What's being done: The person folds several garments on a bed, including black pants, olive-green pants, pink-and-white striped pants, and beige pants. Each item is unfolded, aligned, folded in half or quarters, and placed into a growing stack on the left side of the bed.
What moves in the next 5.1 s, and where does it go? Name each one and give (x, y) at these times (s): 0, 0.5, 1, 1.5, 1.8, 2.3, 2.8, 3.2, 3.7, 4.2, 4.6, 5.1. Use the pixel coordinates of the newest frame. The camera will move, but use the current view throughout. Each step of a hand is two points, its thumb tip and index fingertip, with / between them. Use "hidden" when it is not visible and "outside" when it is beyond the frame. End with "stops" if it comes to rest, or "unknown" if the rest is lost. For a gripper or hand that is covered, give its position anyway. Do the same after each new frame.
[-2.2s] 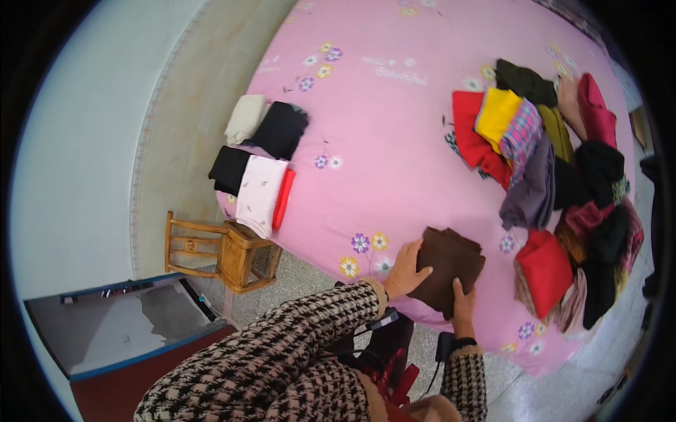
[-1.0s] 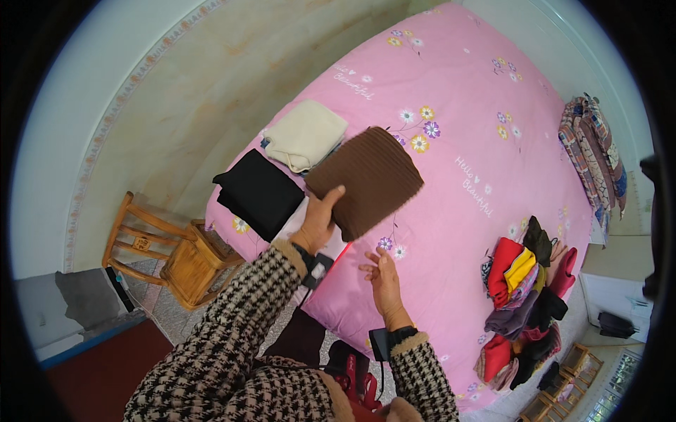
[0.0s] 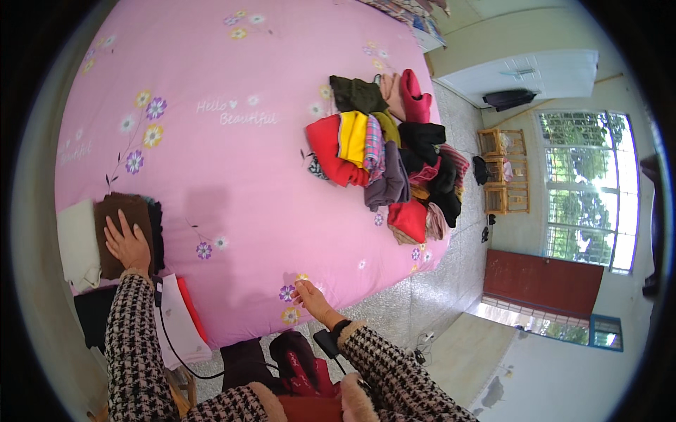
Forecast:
brown ribbed garment: (122, 230) (128, 242) stops
black long-sleeved garment: (443, 177) (443, 177) (443, 177) (443, 177) (448, 176) (484, 221) (493, 263) (448, 246) (443, 246) (388, 282) (412, 274) (436, 269)
left hand: (133, 224)/(120, 209) (152, 264)/(139, 242) (255, 319)/(252, 316) (262, 319)/(258, 316) (263, 319)/(261, 318) (350, 259)/(337, 243) (377, 255)/(358, 236) (345, 237)/(339, 224) (353, 239)/(347, 221) (379, 242)/(375, 246) (408, 252)/(403, 226) (345, 226)/(345, 217)
right hand: (297, 284)/(293, 285) (331, 264)/(324, 268) (412, 200)/(407, 204) (417, 185)/(415, 188) (442, 184)/(438, 188) (519, 197)/(510, 192) (519, 224)/(509, 219) (529, 236)/(515, 227) (516, 245)/(497, 245) (412, 251)/(407, 239) (425, 226)/(413, 221) (510, 248)/(504, 248)

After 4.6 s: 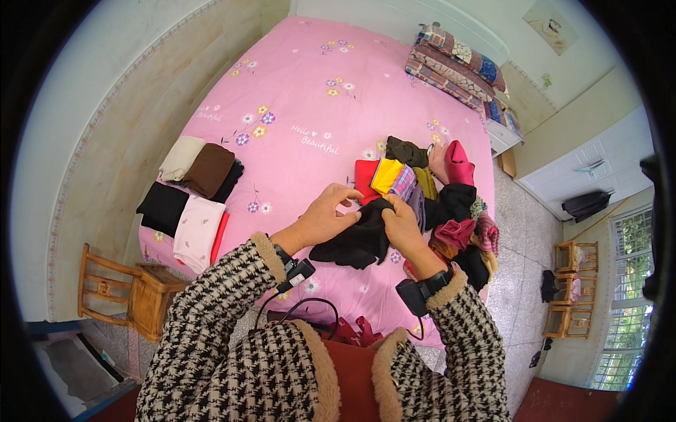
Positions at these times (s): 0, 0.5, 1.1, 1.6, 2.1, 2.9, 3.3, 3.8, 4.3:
black long-sleeved garment: (357, 238) (379, 240) (400, 202) (337, 252) (332, 262) (338, 134) (309, 240) (314, 284) (315, 270)
left hand: (358, 216)/(362, 198) (335, 208)/(340, 204) (285, 132)/(288, 125) (239, 288)/(243, 286) (231, 224)/(235, 220) (196, 160)/(203, 152) (233, 289)/(237, 287) (235, 324)/(242, 320) (259, 231)/(257, 225)
right hand: (384, 208)/(377, 203) (444, 212)/(435, 209) (530, 207)/(527, 205) (413, 319)/(410, 317) (431, 248)/(432, 249) (428, 206)/(427, 197) (386, 293)/(386, 293) (388, 339)/(386, 333) (398, 275)/(402, 274)

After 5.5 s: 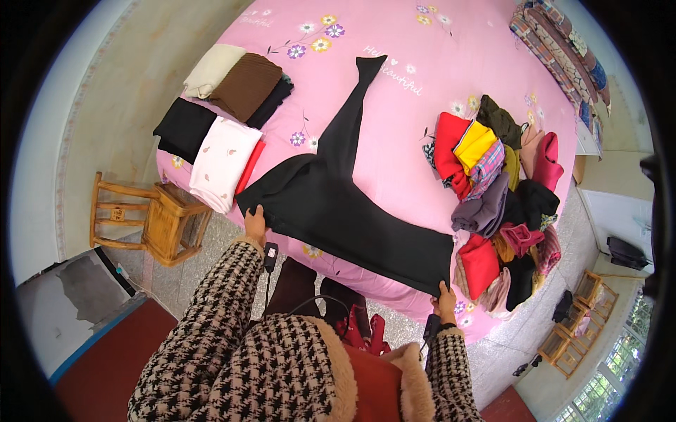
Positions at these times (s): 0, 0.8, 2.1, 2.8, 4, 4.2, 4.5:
black long-sleeved garment: (340, 219) (346, 222) (342, 225) (383, 129) (340, 223) stops
left hand: (260, 204)/(256, 204) (308, 219)/(303, 214) (284, 233)/(282, 239) (303, 30)/(305, 25) (254, 221)/(252, 216) (255, 220)/(250, 211) (301, 175)/(295, 162)
right hand: (441, 281)/(438, 284) (434, 281)/(431, 289) (438, 292)/(433, 300) (528, 219)/(518, 220) (427, 282)/(425, 288) (429, 284)/(436, 285) (421, 241)/(426, 236)

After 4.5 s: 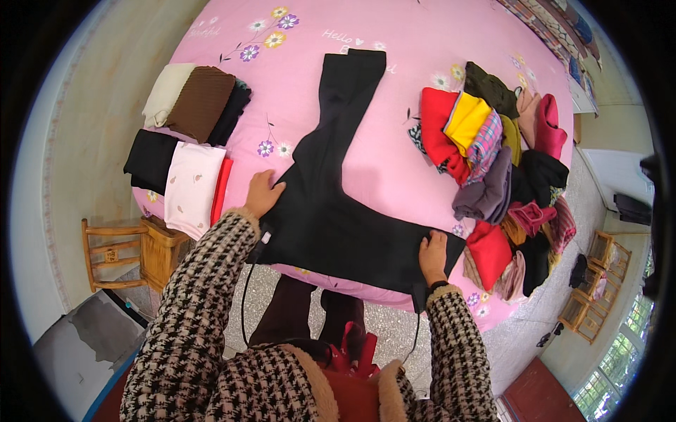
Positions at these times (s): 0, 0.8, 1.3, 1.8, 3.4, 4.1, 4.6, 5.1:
black long-sleeved garment: (338, 232) (322, 211) (318, 201) (313, 185) (326, 217) (323, 214) (314, 207) (320, 232)
left hand: (281, 187)/(273, 173) (327, 188)/(331, 185) (346, 122)/(345, 110) (331, 100)/(348, 98) (301, 158)/(302, 166) (291, 191)/(281, 198) (291, 202)/(285, 194) (269, 218)/(281, 201)
right hand: (425, 237)/(430, 231) (347, 123)/(338, 129) (398, 114)/(387, 101) (367, 87)/(388, 68) (379, 90)/(395, 76) (394, 76)/(416, 84) (348, 84)/(347, 80) (284, 306)/(292, 303)

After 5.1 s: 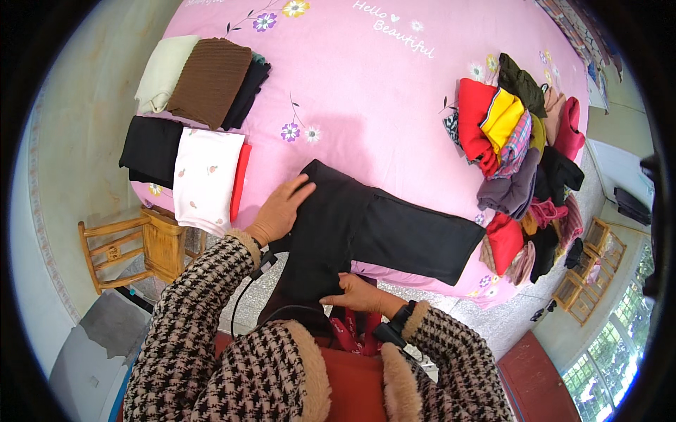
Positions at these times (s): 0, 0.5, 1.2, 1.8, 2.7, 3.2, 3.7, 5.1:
black long-sleeved garment: (354, 222) (368, 225) (378, 226) (422, 236) (425, 237) (428, 240) (422, 239) (425, 244)
left hand: (297, 207)/(310, 188) (303, 254)/(321, 239) (290, 208)/(278, 199) (401, 255)/(400, 232) (420, 218)/(419, 212) (385, 204)/(379, 189) (383, 227)/(376, 219) (421, 247)/(419, 239)
right hand: (322, 300)/(327, 295) (338, 252)/(339, 248) (347, 242)/(350, 219) (404, 224)/(382, 224) (413, 256)/(418, 250) (410, 252)/(419, 234) (398, 237)/(411, 220) (443, 247)/(435, 241)

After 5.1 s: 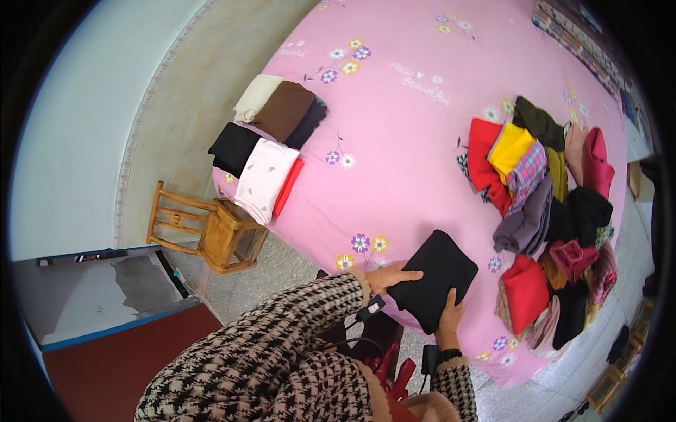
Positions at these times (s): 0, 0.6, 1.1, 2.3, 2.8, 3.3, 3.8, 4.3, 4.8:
black long-sleeved garment: (433, 280) (292, 191) (210, 126) (224, 143) stops
olive-green pants: (556, 173) (556, 173) (556, 173) (556, 173) (556, 173) (556, 173) (556, 173) (555, 174) (568, 190)
left hand: (422, 273)/(426, 272) (261, 203)/(275, 184) (216, 149)/(219, 145) (249, 181)/(247, 168) (266, 227)/(266, 223) (279, 273)/(279, 274) (281, 277)/(281, 277) (279, 291)/(280, 290) (291, 266)/(292, 266)
right hand: (453, 288)/(449, 285) (332, 199)/(332, 205) (337, 206)/(337, 209) (369, 232)/(368, 236) (482, 260)/(476, 264) (521, 218)/(528, 218) (550, 222)/(556, 210) (540, 188)/(541, 185) (577, 208)/(570, 205)

